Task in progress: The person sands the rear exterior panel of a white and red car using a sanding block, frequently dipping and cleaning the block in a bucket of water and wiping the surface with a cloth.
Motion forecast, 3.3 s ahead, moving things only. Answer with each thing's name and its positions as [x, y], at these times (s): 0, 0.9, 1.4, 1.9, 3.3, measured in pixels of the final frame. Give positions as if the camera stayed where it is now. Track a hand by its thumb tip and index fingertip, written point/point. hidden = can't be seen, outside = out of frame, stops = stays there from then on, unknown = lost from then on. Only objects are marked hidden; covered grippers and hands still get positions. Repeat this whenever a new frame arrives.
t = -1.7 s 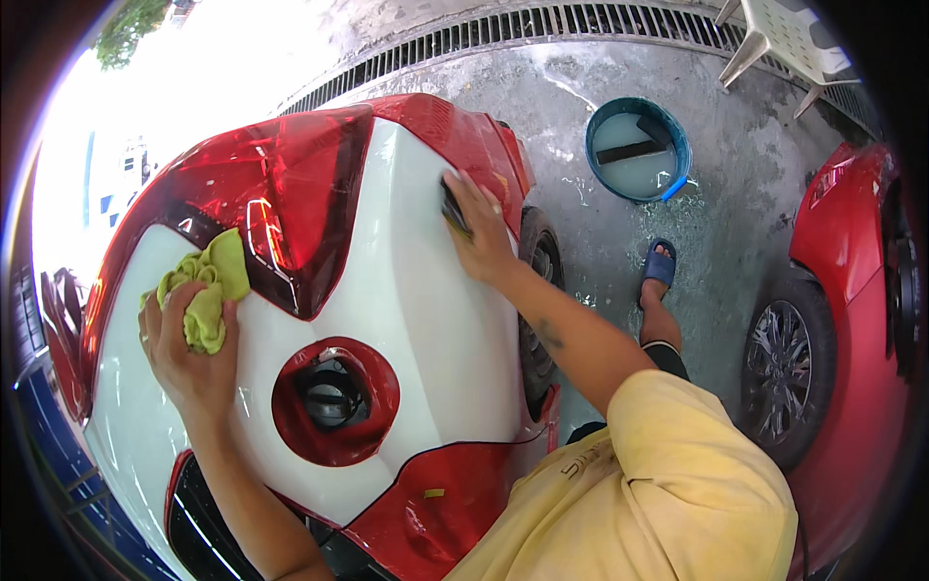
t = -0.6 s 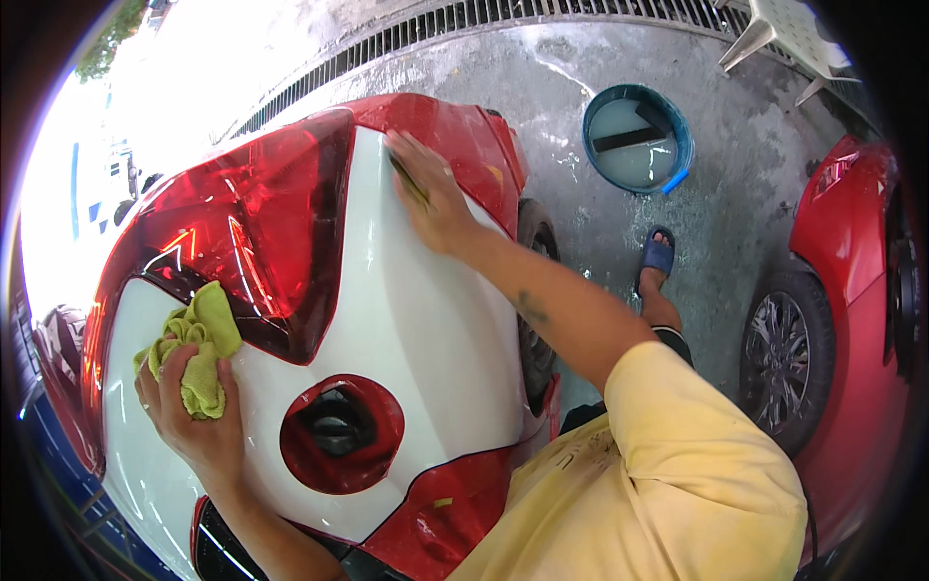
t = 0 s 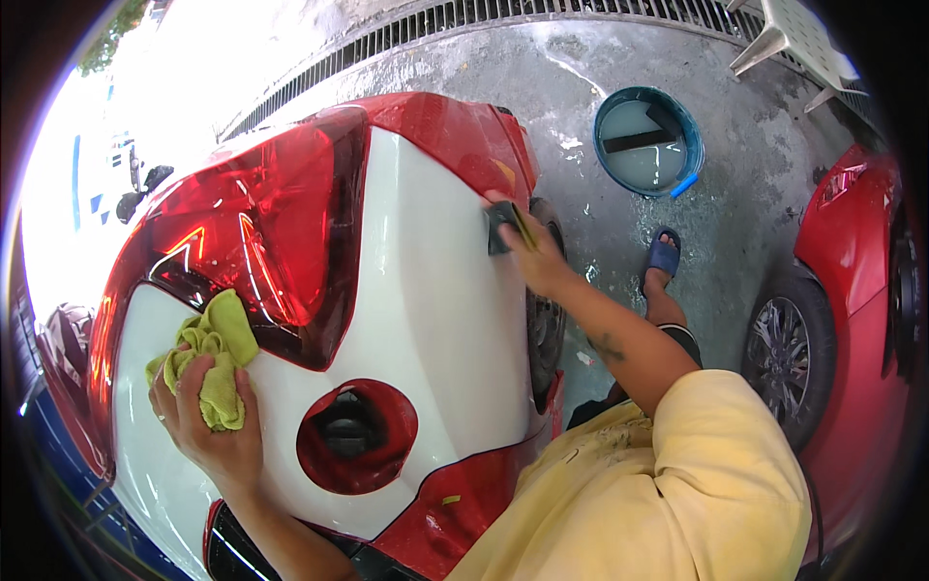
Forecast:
yellow-green cloth: [212, 357] [209, 329] [199, 353] [218, 354] [339, 330]
sanding block wrapped in dark sandpaper: [507, 227] [590, 261] [657, 185] [651, 127] [445, 199]
left hand: [227, 373]/[200, 355] [222, 342]/[187, 321] [203, 370]/[176, 353] [236, 349]/[196, 349] [349, 328]/[315, 346]
right hand: [500, 227]/[496, 196] [589, 279]/[599, 238] [663, 187]/[666, 175] [656, 142]/[648, 132] [459, 220]/[438, 183]

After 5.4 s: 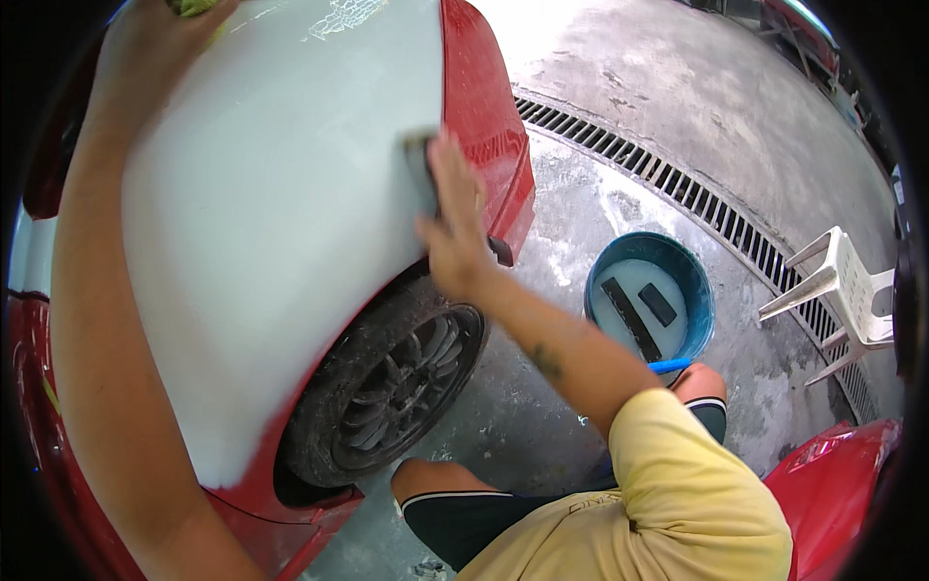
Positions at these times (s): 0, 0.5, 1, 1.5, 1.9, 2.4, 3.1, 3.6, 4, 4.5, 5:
yellow-green cloth: [193, 6] hidden hidden hidden [204, 36] [205, 12] outside outside outside outside outside
sanding block wrapped in dark sandpaper: [424, 171] [408, 185] [403, 214] [389, 4] [377, 6] [378, 59] [384, 143] [353, 69] [351, 124] [393, 41] outside
right hand: [409, 239]/[425, 159] [398, 254]/[415, 191] [391, 219]/[414, 147] [378, 50]/[384, 2] [369, 56]/[385, 1] [357, 48]/outside [369, 184]/[370, 105] [346, 131]/[337, 58] [351, 176]/[340, 98] [388, 94]/[395, 29] [375, 50]/outside

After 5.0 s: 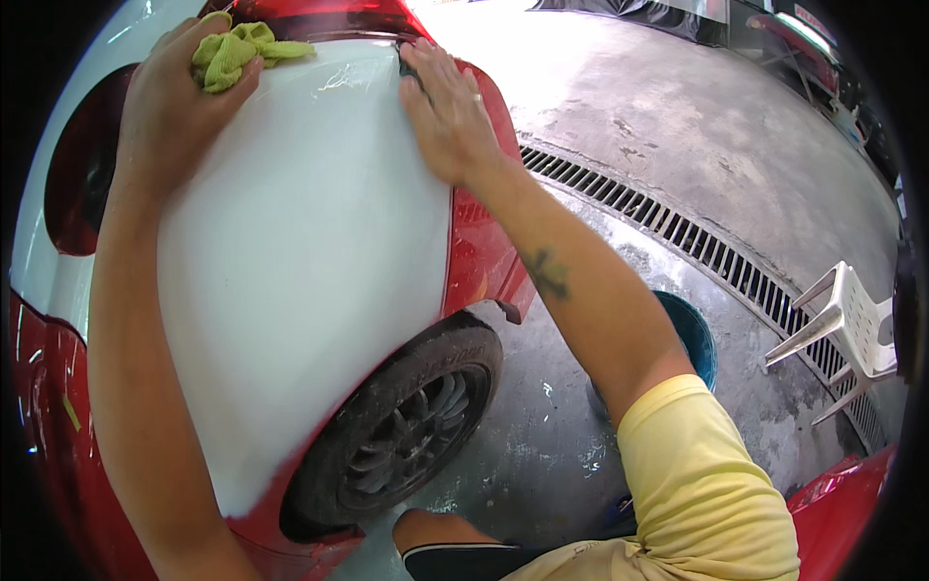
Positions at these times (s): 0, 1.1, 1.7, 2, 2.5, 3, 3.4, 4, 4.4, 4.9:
yellow-green cloth: [239, 52] [245, 57] [246, 57] [246, 51] [418, 159] [567, 338] [630, 400] [636, 398] [627, 297] [89, 257]
sanding block wrapped in dark sandpaper: [408, 64] [314, 303] [318, 88] [432, 61] [649, 350] [641, 353] [635, 352] [633, 324] [630, 295] [623, 245]
left hand: [245, 61]/[224, 30] [237, 65]/[221, 47] [235, 68]/[233, 32] [242, 64]/[242, 23] [440, 189]/[438, 175] [572, 364]/[577, 348] [634, 411]/[628, 396] [639, 411]/[630, 392] [609, 304]/[612, 277] [83, 268]/[80, 232]
right hand: [392, 125]/[405, 71] [325, 302]/[309, 223] [288, 156]/[308, 83] [435, 94]/[429, 67] [654, 353]/[654, 346] [643, 359]/[636, 344] [642, 352]/[634, 345] [647, 372]/[639, 357] [666, 357]/[663, 343] [602, 250]/[620, 245]

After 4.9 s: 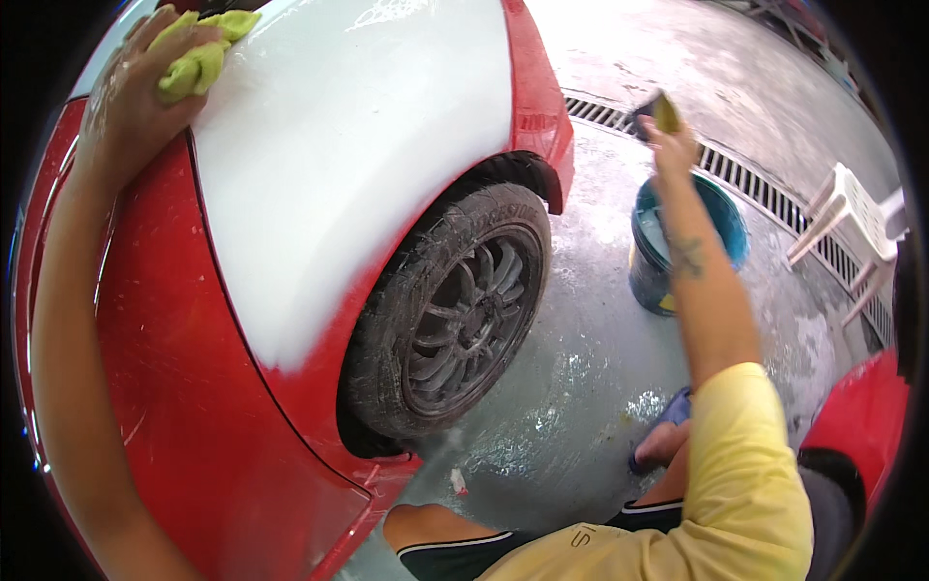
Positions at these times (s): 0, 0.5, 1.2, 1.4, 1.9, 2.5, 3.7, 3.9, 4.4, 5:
sanding block wrapped in dark sandpaper: [656, 116] [519, 143] [412, 219] [446, 172] [508, 158] [491, 153] [475, 134] [394, 189] [501, 120] [429, 187]
left hand: [180, 73]/[204, 24] [182, 72]/[188, 29] [184, 76]/[190, 31] [181, 79]/[186, 35] [187, 73]/[193, 27] [182, 68]/[189, 24] [199, 66]/[201, 19] [197, 78]/[195, 32] [207, 67]/[200, 17] [212, 63]/[210, 12]
right hand: [639, 120]/[653, 119] [518, 148]/[534, 111] [400, 226]/[410, 172] [426, 181]/[458, 132] [494, 158]/[519, 118] [463, 164]/[490, 124] [460, 138]/[480, 97] [380, 207]/[391, 149] [488, 130]/[499, 95] [411, 199]/[427, 147]

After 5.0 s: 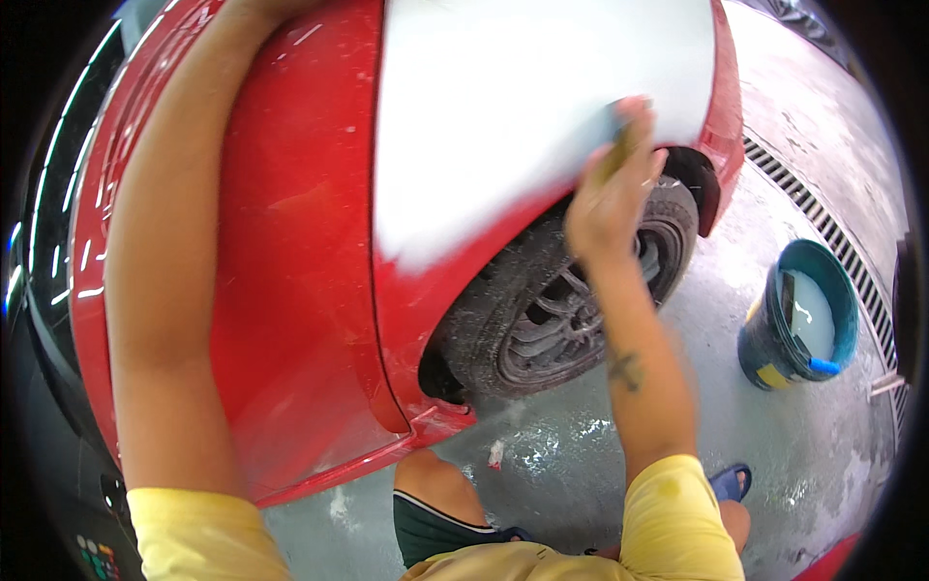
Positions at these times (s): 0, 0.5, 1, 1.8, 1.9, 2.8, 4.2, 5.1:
sanding block wrapped in dark sandpaper: [615, 142] [422, 321] [434, 303] [489, 199] [439, 266] [586, 126] [713, 118] [613, 122]
right hand: [593, 147]/[624, 102] [432, 311]/[415, 257] [445, 311]/[416, 272] [490, 209]/[490, 144] [452, 275]/[432, 223] [578, 143]/[597, 86] [705, 118]/[728, 95] [610, 138]/[629, 88]

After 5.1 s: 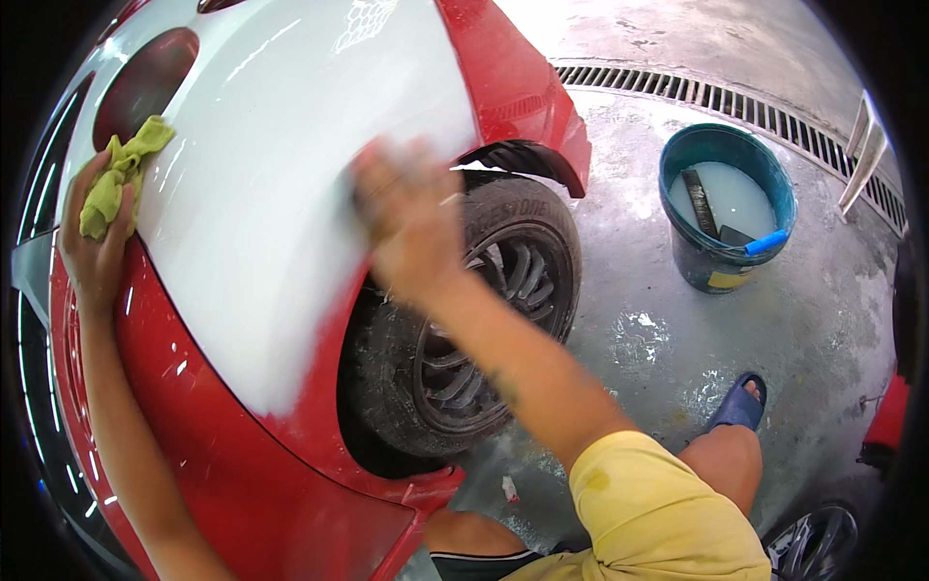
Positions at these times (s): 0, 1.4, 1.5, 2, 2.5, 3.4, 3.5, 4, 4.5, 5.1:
yellow-green cloth: [119, 174] [120, 174] [111, 176] [120, 177] [115, 179] [118, 179] [117, 177] [117, 171] [111, 197] [102, 204]
sanding block wrapped in dark sandpaper: [366, 200] [485, 159] [475, 124] [472, 186] [336, 330] [311, 362] [374, 190] [447, 115] [330, 298] [326, 431]
right hand: [377, 213]/[358, 162] [466, 165]/[472, 127] [460, 136]/[466, 104] [469, 193]/[470, 140] [342, 327]/[309, 285] [324, 357]/[280, 336] [373, 207]/[353, 168] [436, 127]/[441, 80] [328, 312]/[302, 271] [334, 406]/[294, 392]

